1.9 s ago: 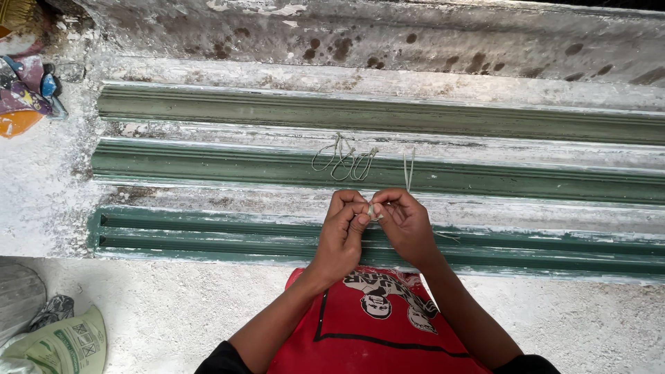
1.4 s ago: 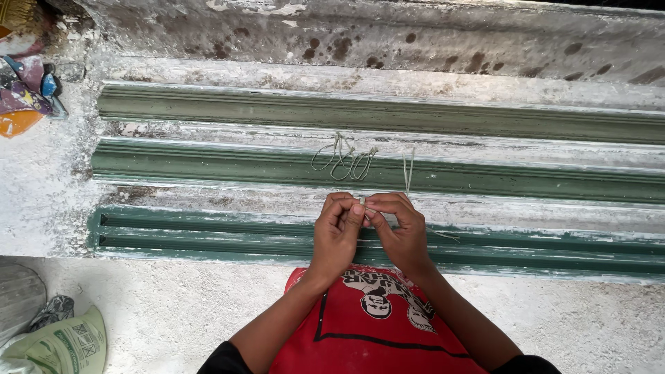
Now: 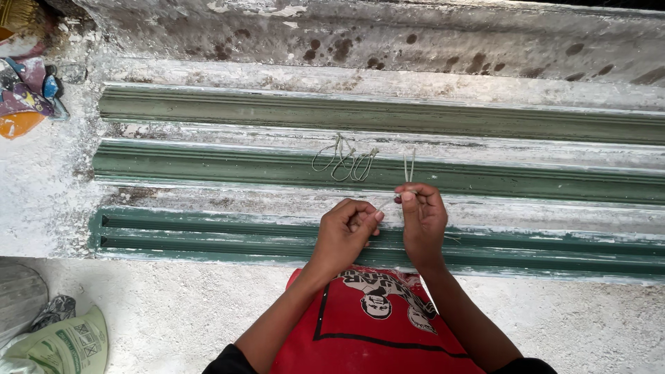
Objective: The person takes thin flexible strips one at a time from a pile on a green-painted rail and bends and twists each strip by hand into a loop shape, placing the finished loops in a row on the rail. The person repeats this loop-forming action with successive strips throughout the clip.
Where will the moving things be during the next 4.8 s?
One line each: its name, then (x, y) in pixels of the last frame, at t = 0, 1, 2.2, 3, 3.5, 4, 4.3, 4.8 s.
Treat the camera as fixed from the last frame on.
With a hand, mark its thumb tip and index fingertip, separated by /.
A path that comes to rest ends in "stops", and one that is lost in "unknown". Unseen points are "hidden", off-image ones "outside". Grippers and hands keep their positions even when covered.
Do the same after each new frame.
thin pale green strip: (389, 205) (375, 222) (385, 223) (370, 203) (379, 211) (350, 212) (339, 208) (354, 213)
left hand: (378, 215)/(378, 210) (370, 229)/(378, 226) (372, 240)/(385, 247) (345, 196)/(352, 196) (376, 233)/(378, 237) (343, 188)/(335, 192) (333, 187)/(325, 182) (355, 211)/(360, 209)
right hand: (404, 199)/(405, 186) (402, 214)/(391, 217) (410, 197)/(407, 200) (399, 203)/(400, 204) (402, 199)/(401, 198) (368, 222)/(372, 221) (365, 227)/(368, 226) (411, 194)/(405, 196)

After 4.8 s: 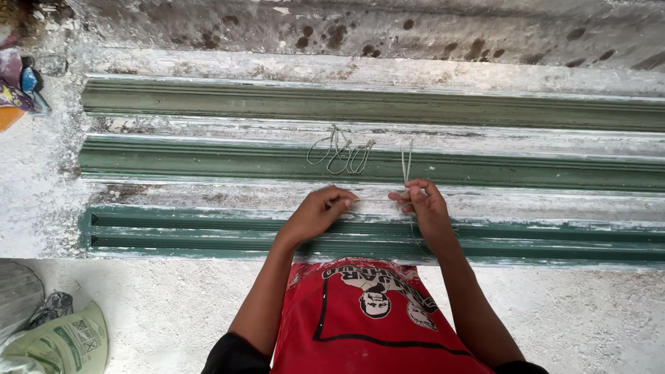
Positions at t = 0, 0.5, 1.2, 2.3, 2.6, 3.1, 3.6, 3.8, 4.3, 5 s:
thin pale green strip: (350, 206) (326, 157) stops
thin pale green strip: (407, 175) (407, 175) (414, 189) (456, 228) (472, 225) (475, 242) (476, 246) (461, 209) (450, 186) (451, 208)
left hand: (351, 203)/(356, 201) (321, 168)/(325, 154) (358, 199)/(359, 183) (385, 213)/(391, 225) (391, 212)/(398, 226) (383, 218)/(396, 198) (369, 197)/(370, 193) (375, 191)/(378, 189) (387, 211)/(385, 210) (401, 242)/(407, 239)
right hand: (408, 185)/(402, 187) (397, 196)/(412, 189) (407, 190)/(411, 193) (412, 180)/(391, 182) (412, 182)/(390, 177) (389, 206)/(385, 214) (423, 188)/(407, 175) (386, 202)/(375, 183) (389, 189)/(377, 186) (396, 234)/(387, 233)

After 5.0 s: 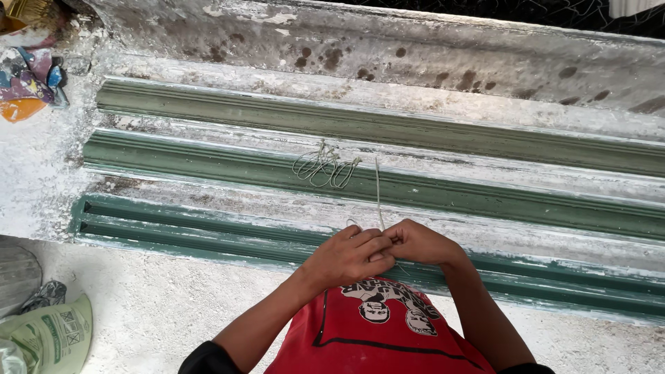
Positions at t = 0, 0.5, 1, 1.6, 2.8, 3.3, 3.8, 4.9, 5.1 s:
thin pale green strip: (377, 217) (371, 232) (382, 230) (387, 225) (374, 213) (379, 217) (382, 218) (385, 237) (373, 225)
left hand: (379, 261)/(384, 258) (371, 225)/(373, 225) (375, 220)/(376, 220) (381, 231)/(383, 221) (371, 217)/(376, 217) (380, 222)/(379, 219) (380, 223)/(383, 214) (362, 225)/(352, 247) (365, 238)/(372, 242)
right hand: (380, 255)/(372, 253) (378, 227)/(378, 223) (381, 230)/(388, 222) (386, 225)/(393, 220) (379, 225)/(379, 211) (387, 223)/(384, 217) (389, 223)/(387, 217) (406, 228)/(408, 243) (391, 221)/(378, 227)

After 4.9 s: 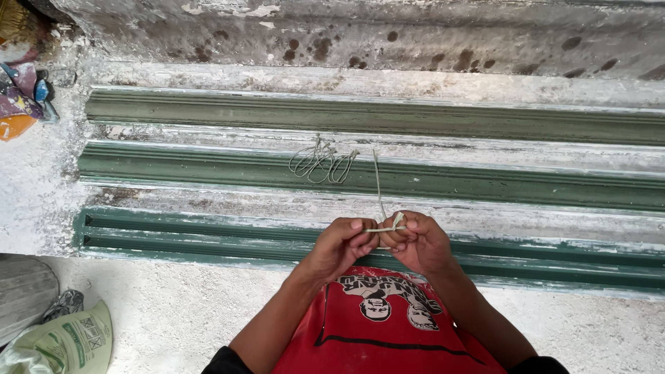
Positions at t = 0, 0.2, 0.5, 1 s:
thin pale green strip: (386, 230) (374, 218) (374, 211) (382, 220)
left hand: (361, 220)/(353, 242) (366, 232)/(373, 235) (346, 200)/(358, 201) (367, 217)/(374, 215)
right hand: (407, 219)/(410, 234) (392, 212)/(379, 219) (402, 201)/(393, 198) (409, 209)/(401, 206)

